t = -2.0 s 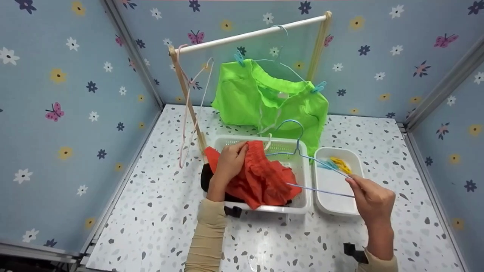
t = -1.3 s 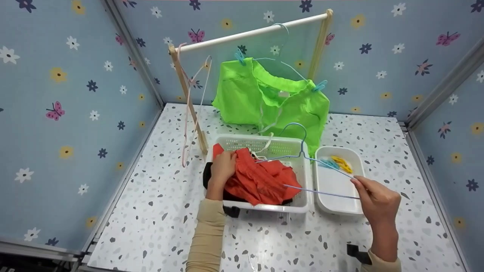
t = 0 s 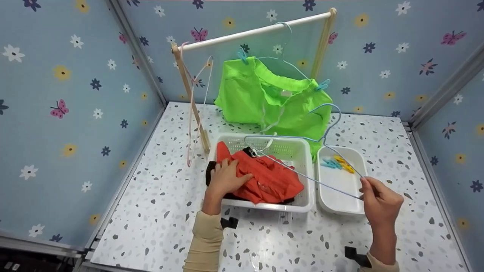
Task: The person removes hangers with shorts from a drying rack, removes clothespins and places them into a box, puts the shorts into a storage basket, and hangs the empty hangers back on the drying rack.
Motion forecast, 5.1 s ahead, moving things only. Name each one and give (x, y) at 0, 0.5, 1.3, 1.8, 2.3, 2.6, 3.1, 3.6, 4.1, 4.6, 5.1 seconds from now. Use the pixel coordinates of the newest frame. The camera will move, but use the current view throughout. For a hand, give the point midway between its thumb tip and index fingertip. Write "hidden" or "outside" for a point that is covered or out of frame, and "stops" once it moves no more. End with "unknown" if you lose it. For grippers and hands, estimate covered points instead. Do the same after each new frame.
blue wire hanger: (314, 157) (303, 148) (278, 131) (259, 119) (246, 101) (238, 97) (229, 97) (224, 99) (230, 94) (226, 94) (226, 94)
left hand: (239, 162) (240, 163) (189, 124) (175, 91) (184, 84) (183, 79) stops
right hand: (356, 175) (343, 174) (312, 167) (288, 146) (270, 123) (261, 116) (247, 112) (244, 121) (252, 124) (268, 118) (314, 85)

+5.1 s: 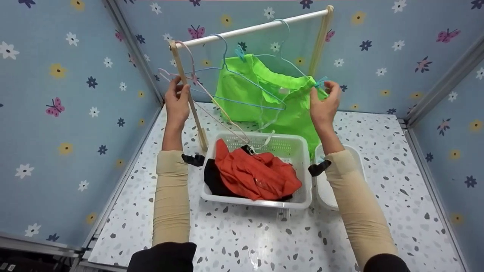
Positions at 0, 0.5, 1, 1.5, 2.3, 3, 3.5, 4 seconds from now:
neon green shorts: (271, 99) (269, 99) (271, 98) (278, 100) (284, 99) (286, 111) (283, 123) (276, 131)
light teal wire hanger: (279, 57) (279, 57) (278, 57) (277, 56) (285, 36) (278, 54) (270, 69) (262, 79)
turquoise clothespin: (321, 82) (318, 85) (318, 88) (323, 81) (344, 70) (353, 79) (348, 88) (342, 95)
turquoise clothespin: (240, 53) (240, 53) (244, 50) (244, 54) (242, 31) (231, 56) (220, 73) (209, 85)
right hand: (312, 83) (306, 88) (303, 90) (309, 84) (321, 74) (330, 89) (327, 101) (321, 107)

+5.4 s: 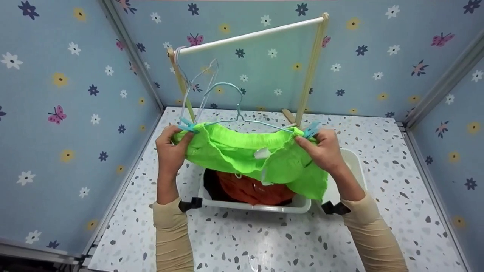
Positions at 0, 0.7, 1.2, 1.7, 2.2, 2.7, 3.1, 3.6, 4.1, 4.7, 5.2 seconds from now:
neon green shorts: (253, 155) (254, 163) (256, 167) stops
light teal wire hanger: (240, 120) (251, 132) (256, 139) (259, 145) (258, 146) stops
turquoise clothespin: (311, 131) (302, 140) (304, 148) (303, 156) (303, 157) (307, 154) (311, 156) (325, 150) (331, 142) (327, 147) (328, 151)
turquoise clothespin: (188, 126) (199, 137) (204, 143) (210, 150) (210, 151) stops
left hand: (186, 130) (193, 140) (198, 145) (203, 151) (202, 152) (201, 154) (200, 155) (200, 156) (201, 157) (200, 157) (197, 157)
right hand: (296, 139) (290, 141) (299, 143) (302, 150) (303, 152) (313, 149) (316, 148) (325, 140) (327, 138) (321, 145) (320, 148)

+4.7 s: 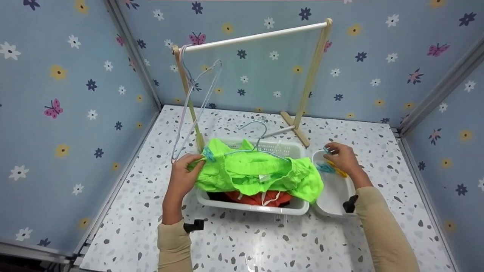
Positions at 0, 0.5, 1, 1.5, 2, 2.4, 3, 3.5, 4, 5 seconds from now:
light teal wire hanger: (256, 150) (255, 147) (258, 150) (258, 149) (259, 145) (254, 133) (275, 134) (285, 137) (294, 148) (295, 151)
turquoise clothespin: (327, 150) (328, 154) (327, 158) (322, 164) stops
turquoise clothespin: (209, 155) (209, 153) (211, 154) (212, 153) (212, 149) (206, 143) (229, 143) (251, 149) (261, 156) (266, 163)
left hand: (200, 157) (197, 156) (197, 156) (197, 157) (194, 153) (186, 150) (209, 148) (230, 153) (240, 159) (241, 166)
right hand: (319, 148) (318, 151) (319, 152) (321, 149) (322, 144) (316, 137) (288, 143) (262, 147) (257, 151) (262, 161)

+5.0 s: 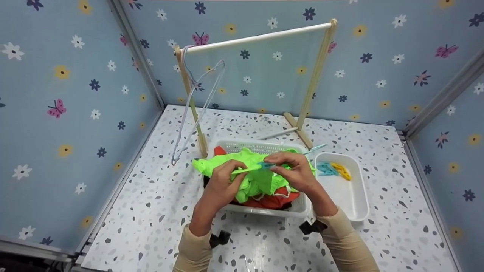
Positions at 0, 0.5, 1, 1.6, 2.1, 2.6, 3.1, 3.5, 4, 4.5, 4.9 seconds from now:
light teal wire hanger: (296, 154) (286, 153) (279, 151) (276, 151) (275, 151) (273, 151) (274, 151) (274, 151) (272, 151) (260, 146) (254, 146)
turquoise clothespin: (267, 165) (273, 166) (288, 175) (317, 165) (332, 157) (336, 156) (336, 159) (331, 168) stops
left hand: (242, 168) (232, 167) (230, 170) (227, 171) (225, 170) (226, 170) (226, 170) (225, 170) (224, 169) (216, 165) (218, 162)
right hand: (264, 163) (270, 163) (283, 170) (312, 159) (324, 151) (329, 152) (329, 153) (327, 153) (326, 149) (316, 148) (306, 150)

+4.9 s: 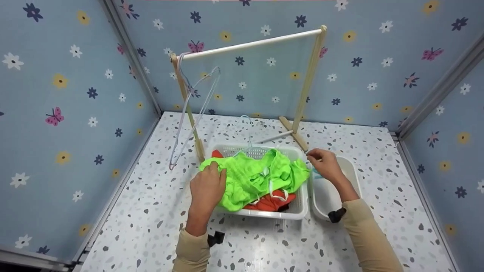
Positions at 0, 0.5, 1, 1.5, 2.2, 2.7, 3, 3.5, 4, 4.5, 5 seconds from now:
neon green shorts: (254, 178) (254, 177) (254, 174) (258, 174) (258, 171) (259, 169) (260, 170) (261, 171) (264, 171) (265, 171) (257, 173)
light teal wire hanger: (250, 149) (256, 151) (254, 149) (252, 149) (251, 148) (252, 144) (250, 144) (248, 141) (248, 140) (249, 139) (239, 127)
left hand: (215, 166) (219, 167) (213, 166) (209, 164) (208, 163) (210, 160) (211, 159) (209, 157) (213, 157) (215, 157) (211, 155)
right hand: (301, 152) (290, 153) (279, 140) (290, 142) (305, 139) (309, 139) (310, 140) (311, 141) (318, 143) (321, 142) (301, 146)

